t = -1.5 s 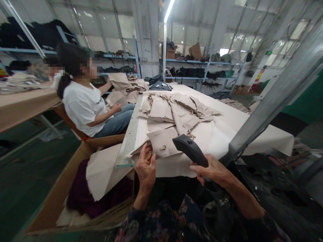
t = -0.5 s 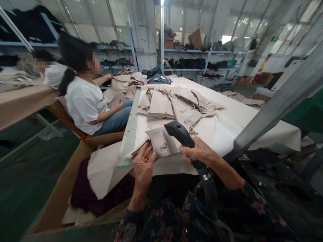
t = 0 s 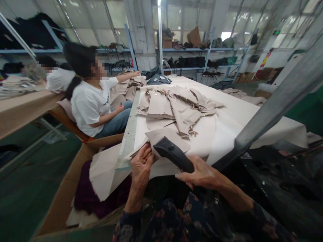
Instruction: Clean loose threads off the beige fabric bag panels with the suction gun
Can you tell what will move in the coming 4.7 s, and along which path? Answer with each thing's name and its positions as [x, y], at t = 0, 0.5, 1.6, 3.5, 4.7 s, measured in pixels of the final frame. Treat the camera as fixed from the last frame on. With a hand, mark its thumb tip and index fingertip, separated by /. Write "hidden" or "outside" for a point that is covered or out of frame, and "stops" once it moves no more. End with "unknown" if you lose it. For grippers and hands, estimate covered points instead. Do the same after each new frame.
black suction gun with hose: [173, 153] [186, 152] [200, 150] [204, 158] [193, 125]
beige bag panel with metal clasp: [163, 139] [159, 143] [155, 158] [98, 160] [98, 160]
beige bag panel with zipper: [185, 118] [185, 118] [185, 118] [185, 118] [186, 110]
left hand: [156, 153]/[149, 143] [151, 153]/[146, 144] [148, 178]/[152, 172] [128, 129]/[126, 131] [177, 124]/[178, 126]
right hand: [176, 175]/[181, 173] [189, 172]/[191, 172] [198, 163]/[204, 167] [206, 175]/[207, 176] [191, 132]/[195, 136]

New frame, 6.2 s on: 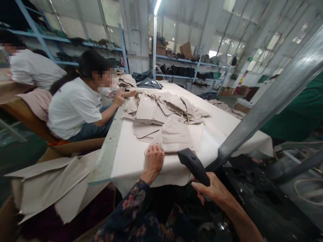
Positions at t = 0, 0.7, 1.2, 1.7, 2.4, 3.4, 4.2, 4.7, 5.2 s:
black suction gun with hose: [194, 165] [166, 155] [171, 138] [219, 191] [211, 179] [207, 179] [214, 179] [217, 180] [220, 180]
beige bag panel with zipper: [174, 136] [174, 140] [176, 142] [173, 152] [174, 151] [170, 151] [170, 145] [157, 128] [160, 96]
left hand: [164, 150]/[161, 149] [141, 150]/[144, 156] [148, 153]/[151, 153] [180, 183]/[180, 184] [181, 167]/[180, 170] [177, 168]/[175, 169] [159, 146]/[158, 148] [145, 127]/[146, 127] [138, 122]/[147, 113]
right hand: [191, 182]/[194, 183] [165, 172]/[170, 172] [169, 151]/[174, 156] [221, 216]/[220, 215] [211, 198]/[211, 199] [206, 198]/[206, 197] [209, 196]/[208, 194] unknown

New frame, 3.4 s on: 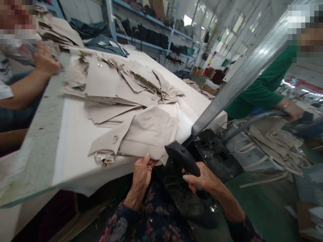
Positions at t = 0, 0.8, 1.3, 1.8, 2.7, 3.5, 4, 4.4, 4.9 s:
black suction gun with hose: [183, 158] [189, 156] [192, 157] [195, 158] [165, 143] [161, 138] [164, 134] [166, 147] [154, 151]
beige bag panel with zipper: [143, 136] [145, 129] [120, 109] [106, 57] [117, 133] [116, 133] [118, 129] [113, 127] [110, 126]
left hand: [152, 153]/[151, 154] [127, 132]/[127, 135] [96, 106]/[99, 106] [76, 97]/[95, 82] [120, 154]/[131, 144] [119, 154]/[130, 145] [103, 150]/[116, 144] [119, 156]/[129, 142] [118, 158]/[130, 149]

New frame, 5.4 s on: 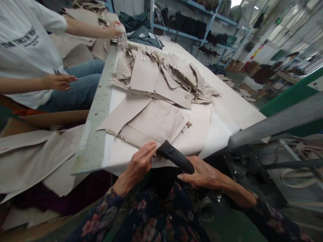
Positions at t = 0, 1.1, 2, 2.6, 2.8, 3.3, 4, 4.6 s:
black suction gun with hose: [176, 157] [195, 147] [196, 161] [188, 161] [184, 158] [191, 148] [151, 143] [132, 127]
beige bag panel with zipper: [145, 123] [143, 126] [149, 124] [151, 126] [148, 125] [141, 125] [144, 123] [153, 129]
left hand: [148, 154]/[161, 149] [145, 150]/[150, 141] [164, 148]/[162, 146] [161, 149]/[163, 151] [161, 149]/[162, 150] [162, 144]/[162, 148] [110, 136]/[112, 139] [109, 136]/[109, 146]
right hand: [180, 177]/[186, 175] [196, 167]/[200, 170] [198, 182]/[206, 183] [192, 182]/[196, 181] [188, 178]/[193, 177] [193, 167]/[201, 170] [155, 164]/[164, 164] [131, 145]/[143, 148]

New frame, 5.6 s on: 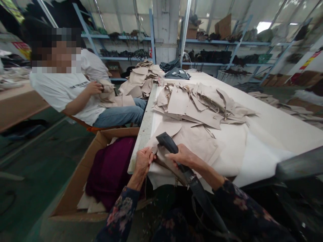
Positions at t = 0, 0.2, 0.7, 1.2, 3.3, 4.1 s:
black suction gun with hose: [169, 144] [177, 145] [178, 147] [164, 166] [223, 202] outside
beige bag panel with zipper: [188, 145] [188, 145] [189, 145] [183, 149] hidden [207, 205]
left hand: [155, 147]/[154, 155] [155, 147]/[154, 155] [144, 148]/[150, 149] [124, 170]/[132, 167] unknown
right hand: [168, 157]/[175, 161] [176, 160]/[183, 164] [175, 158]/[183, 162] [165, 186]/[172, 183] outside outside

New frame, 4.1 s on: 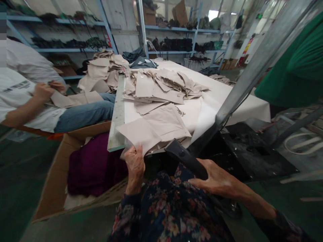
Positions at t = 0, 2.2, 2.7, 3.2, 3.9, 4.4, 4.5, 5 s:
black suction gun with hose: [186, 159] [181, 122] [189, 125] [191, 126] [182, 117] [189, 108] [186, 111] [185, 106]
beige bag panel with zipper: [155, 129] hidden [105, 125] stops
beige bag panel with zipper: hidden [158, 108] [158, 108] [160, 107] [154, 116] [154, 118] [154, 118] [154, 115]
right hand: [190, 180]/[195, 177] [181, 133]/[183, 135] [188, 135]/[190, 137] [191, 136]/[192, 138] [182, 126]/[188, 129] [187, 116]/[191, 120] [185, 120]/[190, 123] [182, 114]/[186, 118]

